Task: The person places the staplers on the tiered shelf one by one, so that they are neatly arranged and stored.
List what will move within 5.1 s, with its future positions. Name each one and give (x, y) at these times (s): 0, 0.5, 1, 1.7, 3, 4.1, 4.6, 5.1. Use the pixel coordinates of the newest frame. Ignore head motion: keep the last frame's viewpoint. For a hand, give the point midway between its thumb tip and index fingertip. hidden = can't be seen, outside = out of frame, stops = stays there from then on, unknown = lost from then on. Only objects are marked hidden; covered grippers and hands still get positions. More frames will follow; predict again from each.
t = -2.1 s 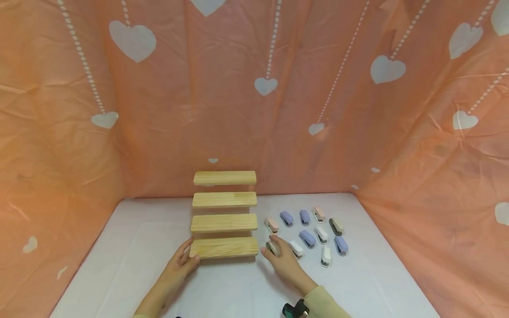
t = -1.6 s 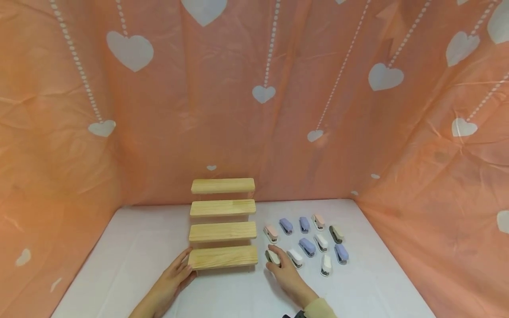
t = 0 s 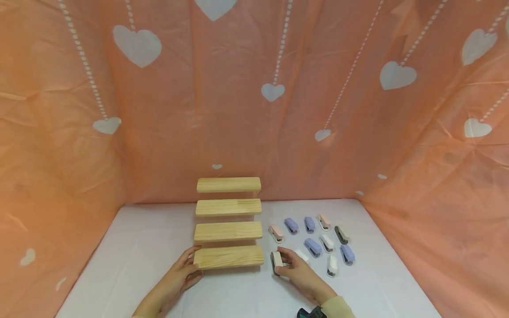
cream and dark green mini stapler: (277, 261) (275, 261) (278, 251) (260, 209) (206, 182) stops
right hand: (273, 259) (272, 256) (276, 248) (258, 206) (199, 177) (243, 198) (282, 230) (289, 244)

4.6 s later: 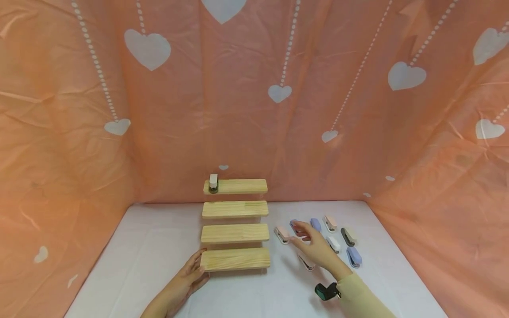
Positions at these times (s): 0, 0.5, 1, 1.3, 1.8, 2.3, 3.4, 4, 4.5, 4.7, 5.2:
white mini stapler: (305, 261) (305, 261) (306, 258) (305, 260) (303, 261) (297, 253) (256, 184) (241, 181) stops
right hand: (288, 231) (295, 245) (296, 254) (296, 258) (297, 258) (290, 249) (251, 181) (234, 177) (233, 179) (239, 181) (262, 193)

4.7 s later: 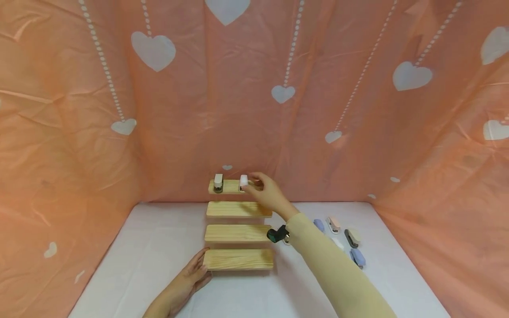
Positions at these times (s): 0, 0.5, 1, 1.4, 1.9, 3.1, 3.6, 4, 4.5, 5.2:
pink mini stapler: (285, 234) (285, 234) (285, 234) (285, 232) (285, 233) (282, 233) (281, 234) (283, 235) (287, 209) (271, 181)
right hand: (243, 181) (265, 193) (276, 218) (278, 228) (279, 231) (279, 230) (277, 231) (279, 229) (282, 206) (266, 178)

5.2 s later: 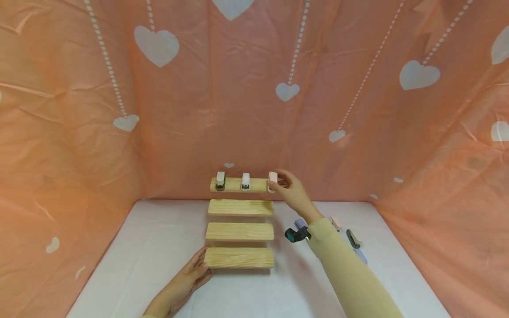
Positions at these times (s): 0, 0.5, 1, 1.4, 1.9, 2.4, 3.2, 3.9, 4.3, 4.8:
lavender mini stapler: (324, 249) (324, 249) (324, 249) (324, 249) (324, 249) (324, 249) (323, 248) (320, 251) (314, 249) (297, 229)
right hand: (269, 177) (263, 176) (264, 177) (278, 193) (305, 222) (316, 234) (315, 245) (314, 249) (308, 246) (292, 228)

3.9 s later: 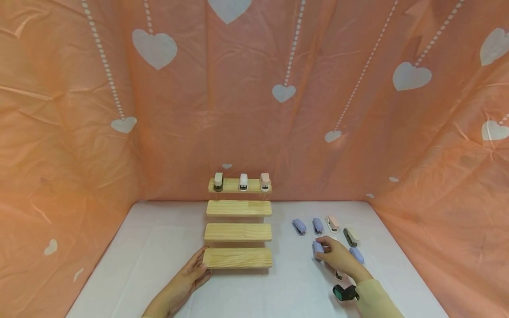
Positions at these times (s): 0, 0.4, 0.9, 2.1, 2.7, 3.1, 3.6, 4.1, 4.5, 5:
lavender mini stapler: (317, 250) (311, 248) (295, 228) (228, 204) (221, 203) (219, 205) stops
right hand: (312, 249) (305, 245) (289, 228) (223, 203) (214, 202) (213, 203) (213, 205) (212, 205) (223, 211) (263, 214)

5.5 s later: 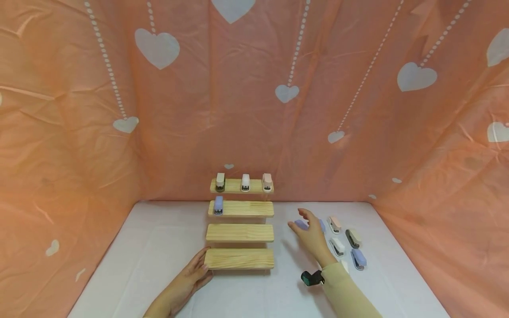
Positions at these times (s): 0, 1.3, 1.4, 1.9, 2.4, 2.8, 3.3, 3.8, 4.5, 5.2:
lavender mini stapler: (301, 225) (300, 226) (299, 225) (300, 225) (298, 228) (297, 232) (286, 219) (272, 210) (249, 204) (247, 205)
right hand: (290, 216) (297, 225) (297, 224) (297, 221) (294, 224) (293, 226) (282, 215) (268, 208) (243, 203) (243, 206)

